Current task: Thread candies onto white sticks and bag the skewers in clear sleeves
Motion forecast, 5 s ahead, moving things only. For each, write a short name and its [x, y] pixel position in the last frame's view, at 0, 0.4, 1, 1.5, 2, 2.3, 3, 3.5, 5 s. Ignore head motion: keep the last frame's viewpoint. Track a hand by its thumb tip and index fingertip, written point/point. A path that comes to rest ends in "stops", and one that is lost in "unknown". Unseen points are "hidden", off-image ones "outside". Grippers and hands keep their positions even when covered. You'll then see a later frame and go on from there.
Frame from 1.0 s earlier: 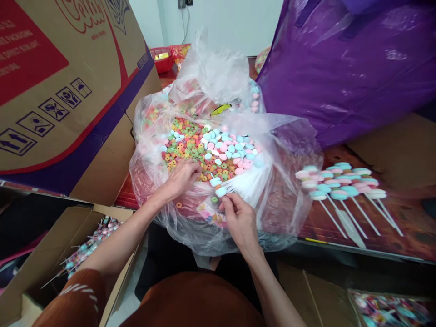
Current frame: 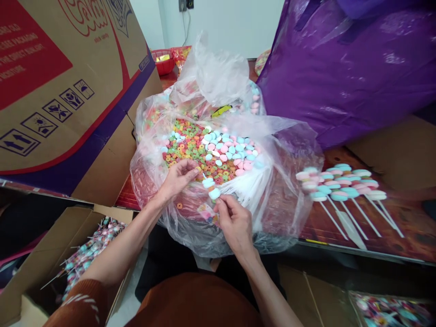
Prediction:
white stick candy skewer: [214, 193] [211, 193] [212, 193] [207, 194] [206, 192] [204, 189] [202, 188] [235, 184] [232, 187]
blue and white marshmallow: [208, 183] [206, 184] [207, 184] [202, 184] [202, 183] [200, 183] [198, 179] [231, 176] [228, 177]
orange candy ring: [198, 170] [199, 175] [200, 177] [196, 173] [195, 174] [194, 174] [194, 175] [230, 170] [227, 172]
left hand: [203, 170]/[197, 171] [204, 176]/[198, 175] [205, 178]/[199, 177] [199, 175]/[195, 173] [198, 173]/[195, 170] [200, 177]/[197, 172] [197, 172]/[198, 173] [221, 159]/[227, 158] [195, 172]/[200, 172]
right hand: [219, 201]/[215, 207] [215, 201]/[213, 209] [216, 201]/[214, 210] [212, 201]/[210, 210] [212, 200]/[210, 210] [210, 196]/[209, 207] [208, 199]/[204, 208] [235, 194]/[233, 207] [232, 197]/[229, 205]

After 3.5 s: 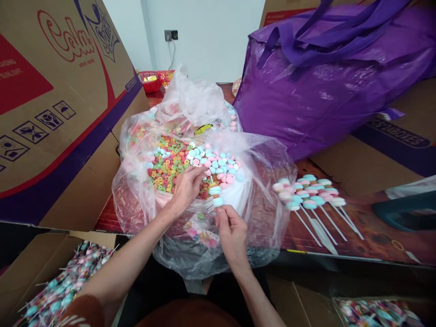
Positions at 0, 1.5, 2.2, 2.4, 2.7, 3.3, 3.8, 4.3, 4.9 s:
white stick candy skewer: [217, 200] [214, 203] [212, 204] [210, 205] [202, 207] [197, 208] [193, 205] [195, 204] [299, 201]
blue and white marshmallow: [215, 191] [212, 192] [209, 193] [207, 194] [197, 196] [193, 198] [191, 196] [192, 196] [291, 189]
orange candy ring: [213, 185] [211, 187] [208, 188] [205, 188] [194, 191] [190, 193] [189, 192] [190, 191] hidden
pink and white marshmallow: hidden hidden hidden hidden [185, 179] [186, 185] [189, 187] [189, 186] [287, 177]
left hand: [204, 175]/[210, 173] [181, 187]/[186, 188] [184, 186]/[192, 185] [185, 183]/[191, 180] [184, 178]/[187, 172] [184, 185]/[188, 179] [185, 189]/[192, 183] [184, 188]/[187, 179] [177, 190]/[175, 179]
right hand: [219, 209]/[218, 223] [216, 212]/[214, 221] [215, 213]/[211, 220] [214, 214]/[211, 222] [206, 216]/[204, 226] [201, 216]/[200, 226] [197, 212]/[196, 223] [197, 211]/[197, 225] [299, 212]/[287, 216]

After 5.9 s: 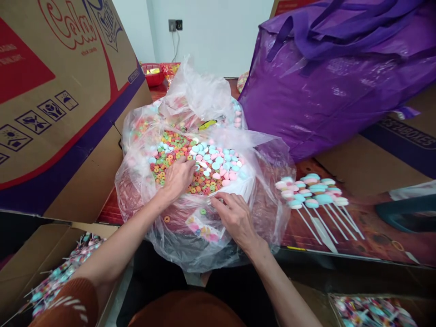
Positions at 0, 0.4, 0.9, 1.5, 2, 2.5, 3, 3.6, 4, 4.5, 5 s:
white stick candy skewer: hidden [266, 206] [237, 233] [224, 225] [197, 203] [191, 201] [210, 206] [212, 205] [208, 200] [205, 202] [217, 201]
blue and white marshmallow: hidden hidden hidden [199, 175] [187, 190] [190, 197] [210, 206] [212, 205] [208, 200] [205, 202] [217, 202]
orange candy ring: hidden hidden hidden hidden hidden hidden hidden hidden [199, 186] [196, 191] [214, 194]
left hand: [195, 168]/[196, 171] [197, 167]/[198, 166] [214, 168]/[217, 166] [203, 177]/[204, 171] [190, 190]/[189, 184] [188, 202]/[192, 193] [199, 183]/[201, 181] [202, 183]/[205, 186] [198, 187]/[198, 183] [198, 192]/[200, 189] [212, 183]/[212, 184]
right hand: [220, 203]/[209, 201] [278, 202]/[272, 194] [257, 235]/[251, 245] [238, 236]/[227, 239] [208, 213]/[197, 216] [196, 208]/[190, 216] [217, 213]/[210, 218] [218, 213]/[211, 217] [215, 208]/[208, 210] [212, 209]/[206, 212] [221, 209]/[216, 213]

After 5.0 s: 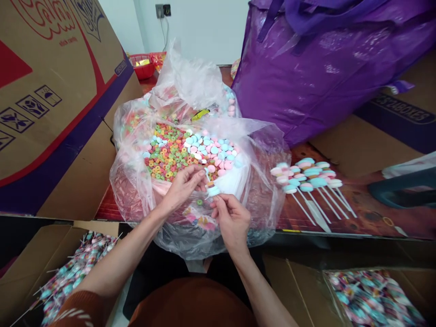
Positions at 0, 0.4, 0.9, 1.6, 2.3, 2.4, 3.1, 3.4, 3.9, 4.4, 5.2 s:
white stick candy skewer: [213, 190] [221, 190] [223, 190] [220, 191] [204, 204] [203, 203] [206, 203] [194, 206] [192, 205] [187, 201] [221, 197]
blue and white marshmallow: [213, 191] [221, 191] [223, 191] [220, 192] [204, 204] [203, 203] [206, 203] [194, 206] [192, 205] [187, 201] [221, 198]
orange candy ring: [210, 183] [219, 185] [221, 184] [218, 185] [199, 198] [198, 197] [200, 196] [188, 199] [187, 198] hidden hidden
pink and white marshmallow: hidden hidden hidden hidden [191, 193] [192, 193] [188, 192] [181, 189] [182, 191] [196, 189] [217, 186]
left hand: [207, 172]/[207, 174] [206, 171]/[211, 169] [194, 173]/[201, 170] [179, 191]/[181, 191] [189, 193]/[193, 186] [190, 195]/[196, 188] [192, 196]/[188, 187] [185, 189]/[183, 185] [184, 193]/[184, 187] [182, 196]/[186, 189] [202, 180]/[206, 183]
right hand: [217, 197]/[213, 202] [223, 197]/[219, 201] [225, 197]/[221, 201] [222, 198]/[219, 202] [210, 209]/[206, 216] [210, 208]/[206, 216] [213, 215]/[208, 209] [202, 218]/[196, 216] [201, 216]/[195, 222] [191, 210]/[189, 221] [225, 205]/[221, 213]

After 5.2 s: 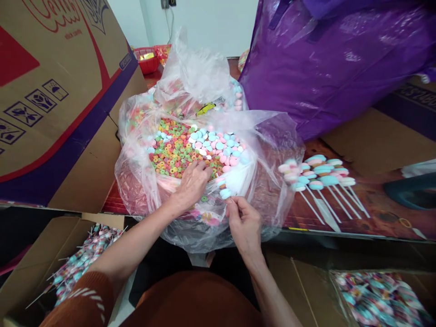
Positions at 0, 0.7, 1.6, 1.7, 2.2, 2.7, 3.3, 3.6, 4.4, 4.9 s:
white stick candy skewer: [225, 193] [207, 190] [203, 192] [202, 192] [201, 192] [229, 184] [229, 186] [233, 188] [209, 193] [204, 195]
blue and white marshmallow: [225, 193] [207, 191] [203, 193] [203, 193] [201, 193] [229, 185] [230, 187] [233, 189] [210, 194] [205, 195]
pink and white marshmallow: [221, 182] [201, 179] [197, 182] [195, 183] [197, 187] [226, 173] [227, 176] [231, 177] [204, 182] [197, 185]
left hand: [206, 176]/[210, 179] [200, 172]/[194, 174] [191, 171]/[189, 173] [193, 173]/[188, 174] [200, 179]/[191, 176] [217, 145]/[222, 144] [226, 150]/[227, 149] [225, 152]/[229, 146] [196, 173]/[192, 165] [193, 179]/[190, 168]
right hand: [229, 201]/[225, 208] [213, 198]/[209, 207] [208, 200]/[205, 207] [207, 200]/[205, 207] [206, 198]/[203, 208] [232, 190]/[227, 200] [233, 193]/[228, 202] [236, 195]/[231, 205] [215, 201]/[210, 202] [210, 203]/[206, 206]

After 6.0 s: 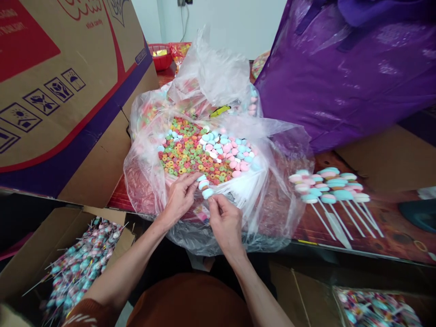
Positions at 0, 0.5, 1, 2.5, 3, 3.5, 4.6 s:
white stick candy skewer: [207, 193] [218, 198] [346, 196] [336, 196] stops
white stick: hidden hidden hidden hidden [276, 214] hidden [218, 205]
blue and white marshmallow: [208, 193] [218, 199] [345, 197] [336, 197] stops
pink and white marshmallow: [204, 184] [212, 189] hidden hidden hidden hidden hidden
left hand: [197, 182]/[205, 175] [205, 181]/[205, 175] [174, 155]/[172, 149] [163, 146]/[162, 146] [235, 165]/[235, 165] [200, 172]/[201, 174] [198, 175]/[202, 172]
right hand: [211, 198]/[208, 208] [221, 206]/[216, 212] [344, 206]/[328, 204] [266, 189]/[255, 186] [292, 225]/[287, 231] unknown

